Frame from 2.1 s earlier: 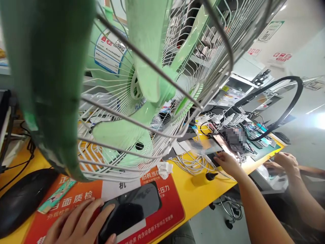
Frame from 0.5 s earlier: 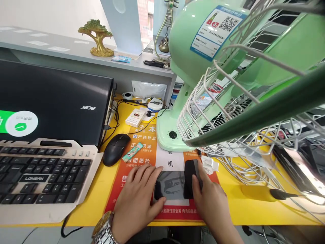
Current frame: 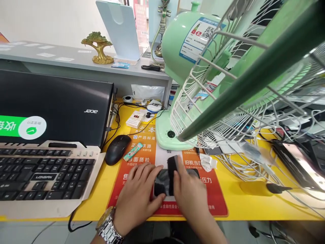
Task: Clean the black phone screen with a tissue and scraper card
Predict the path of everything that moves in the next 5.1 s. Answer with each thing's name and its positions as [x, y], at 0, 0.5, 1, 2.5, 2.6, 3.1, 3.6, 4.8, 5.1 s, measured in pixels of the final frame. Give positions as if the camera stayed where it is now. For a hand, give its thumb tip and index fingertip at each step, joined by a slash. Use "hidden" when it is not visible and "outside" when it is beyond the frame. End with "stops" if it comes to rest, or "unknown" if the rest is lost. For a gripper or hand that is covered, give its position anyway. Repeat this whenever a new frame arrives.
black smartphone: [175, 182] [179, 181] [180, 180] [188, 181] [188, 181] [187, 181] [182, 182] [186, 182] [188, 181]
black scraper card with grey edge: [173, 173] [160, 173] [165, 174] [170, 179] [169, 179] [174, 178] [194, 175] [197, 173] [182, 175]
left hand: [158, 190]/[162, 169] [155, 191]/[161, 171] [156, 192]/[160, 177] [153, 194]/[160, 178] [153, 194]/[160, 178] [160, 188]/[164, 173] [168, 192]/[176, 173] [168, 190]/[175, 173] [167, 189]/[173, 172]
right hand: [177, 173]/[178, 158] [168, 175]/[168, 158] [172, 178]/[173, 160] [174, 183]/[175, 165] [175, 183]/[176, 166] [179, 181]/[178, 165] [200, 178]/[200, 164] [200, 176]/[201, 161] [189, 179]/[188, 163]

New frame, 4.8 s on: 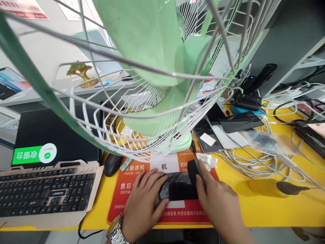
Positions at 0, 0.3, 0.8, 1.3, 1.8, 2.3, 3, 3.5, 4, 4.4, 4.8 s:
black scraper card with grey edge: [194, 175] [178, 179] [197, 182] [178, 181] [166, 181] [165, 180] [179, 179] [211, 180] [192, 178] [188, 175] [185, 185]
left hand: [163, 196]/[169, 177] [162, 195]/[166, 177] [164, 196]/[166, 178] [164, 195]/[165, 177] [162, 196]/[163, 177] [160, 194]/[163, 176] [160, 195]/[164, 177] [161, 195]/[165, 177] [161, 195]/[167, 178] [161, 195]/[165, 183] [164, 197]/[164, 185]
right hand: [198, 177]/[198, 161] [186, 182]/[183, 165] [200, 188]/[197, 169] [183, 191]/[181, 168] [170, 193]/[169, 167] [172, 189]/[170, 167] [187, 183]/[186, 165] [216, 184]/[219, 167] [195, 180]/[194, 162] [191, 181]/[190, 163] [192, 190]/[188, 171]

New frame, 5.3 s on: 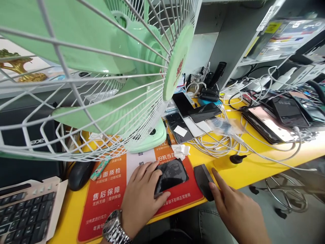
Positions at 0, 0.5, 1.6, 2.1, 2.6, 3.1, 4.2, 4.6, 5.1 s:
black smartphone: [168, 176] [169, 181] [161, 184] [152, 187] [152, 188] [151, 191] [152, 186] [150, 185] [150, 185]
crumpled white tissue: [181, 151] [181, 151] [181, 151] [181, 151] [181, 151] [181, 151] [146, 178] [161, 169] [146, 172]
left hand: [164, 189]/[162, 176] [170, 189]/[170, 178] [161, 196]/[158, 169] [129, 203]/[124, 182] [136, 200]/[133, 177] [133, 203]/[130, 180] [131, 202]/[131, 177] stops
right hand: [213, 184]/[213, 171] [190, 193]/[185, 182] [173, 190]/[167, 189] [189, 153]/[188, 156] unknown

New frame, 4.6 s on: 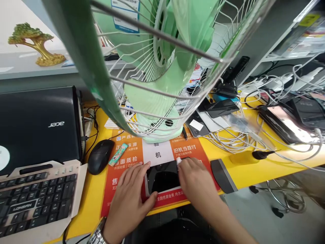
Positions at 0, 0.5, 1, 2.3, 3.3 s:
crumpled white tissue: [179, 161] [164, 162] [187, 166] [184, 156] [177, 162]
right hand: [180, 167]/[178, 172] [168, 168]/[167, 172] [192, 171]/[191, 176] [185, 160]/[186, 166] [180, 168]/[180, 175]

